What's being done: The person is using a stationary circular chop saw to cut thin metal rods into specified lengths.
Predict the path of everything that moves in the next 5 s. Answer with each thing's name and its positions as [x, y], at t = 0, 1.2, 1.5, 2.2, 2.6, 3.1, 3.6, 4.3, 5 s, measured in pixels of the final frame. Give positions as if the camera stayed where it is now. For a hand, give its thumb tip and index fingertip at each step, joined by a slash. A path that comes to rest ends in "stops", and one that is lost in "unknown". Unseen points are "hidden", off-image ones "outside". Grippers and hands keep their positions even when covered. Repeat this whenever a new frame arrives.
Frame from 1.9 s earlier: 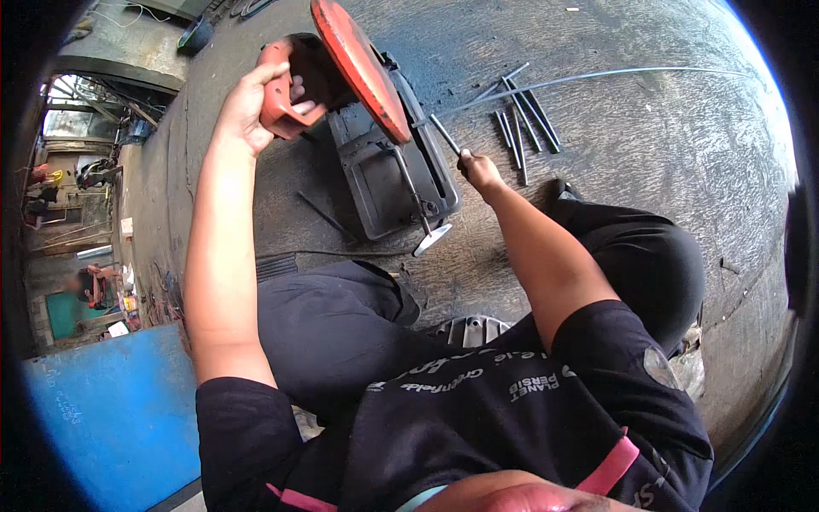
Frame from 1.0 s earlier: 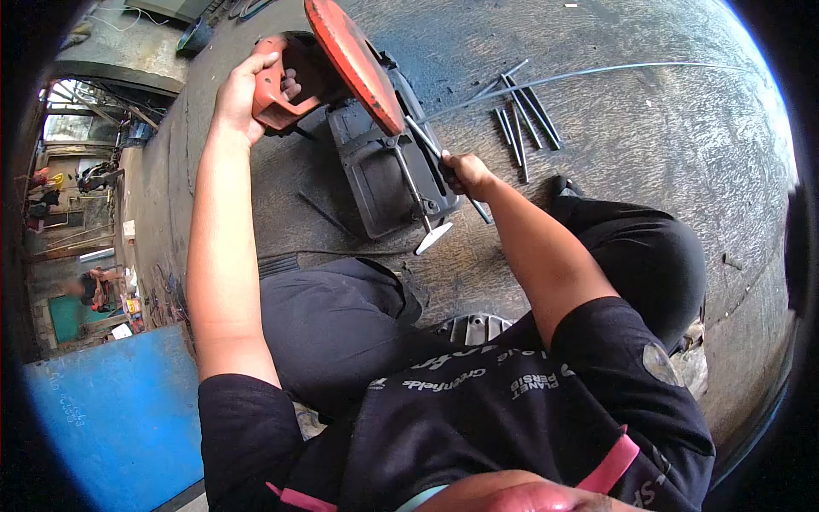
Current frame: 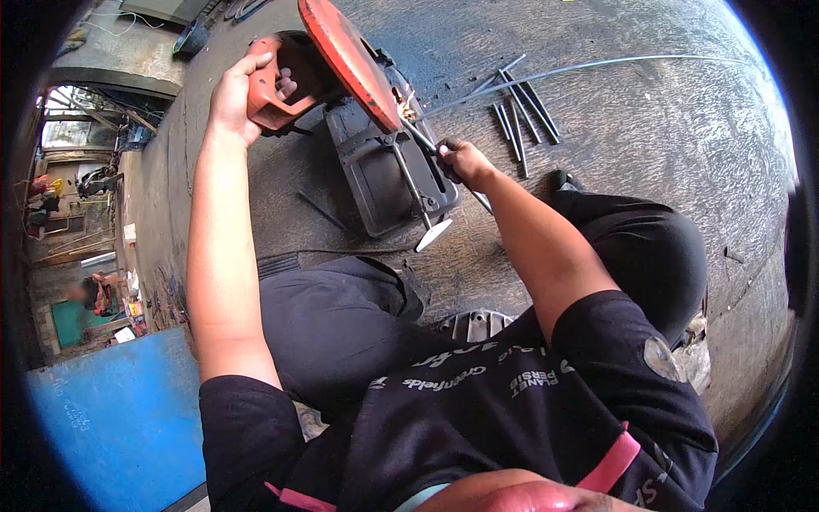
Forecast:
right hand: [437, 150]/[437, 156] [439, 154]/[442, 139] [437, 156]/[438, 142] [432, 147]/[435, 151] [430, 152]/[436, 152] [434, 151]/[434, 162] [430, 152]/[437, 153] stops

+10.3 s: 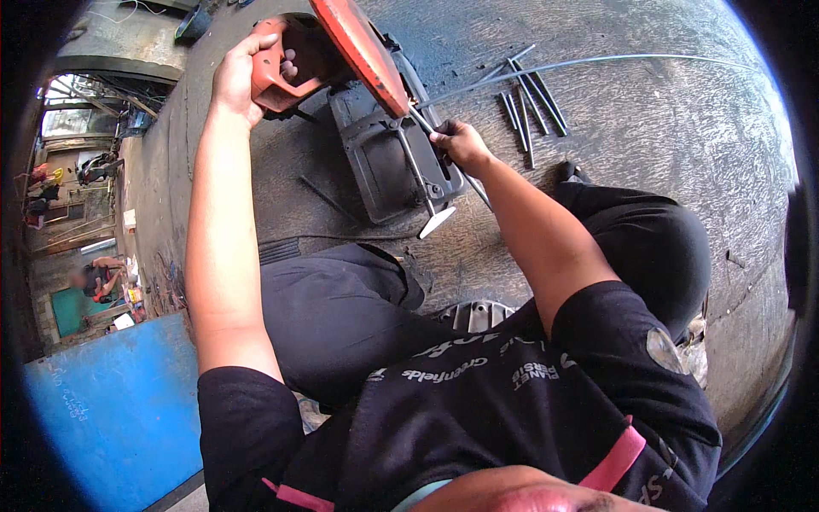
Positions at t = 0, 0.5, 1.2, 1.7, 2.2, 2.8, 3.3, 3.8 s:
short thin metal rod: [452, 157] [448, 161] [452, 156] [452, 163] [450, 163] [450, 157] [479, 102] [477, 90]
right hand: [429, 136]/[436, 139] [432, 134]/[429, 143] [429, 134]/[437, 136] [434, 133]/[437, 140] [434, 133]/[431, 144] [429, 136]/[432, 139] [443, 105]/[447, 98] [443, 99]/[444, 91]

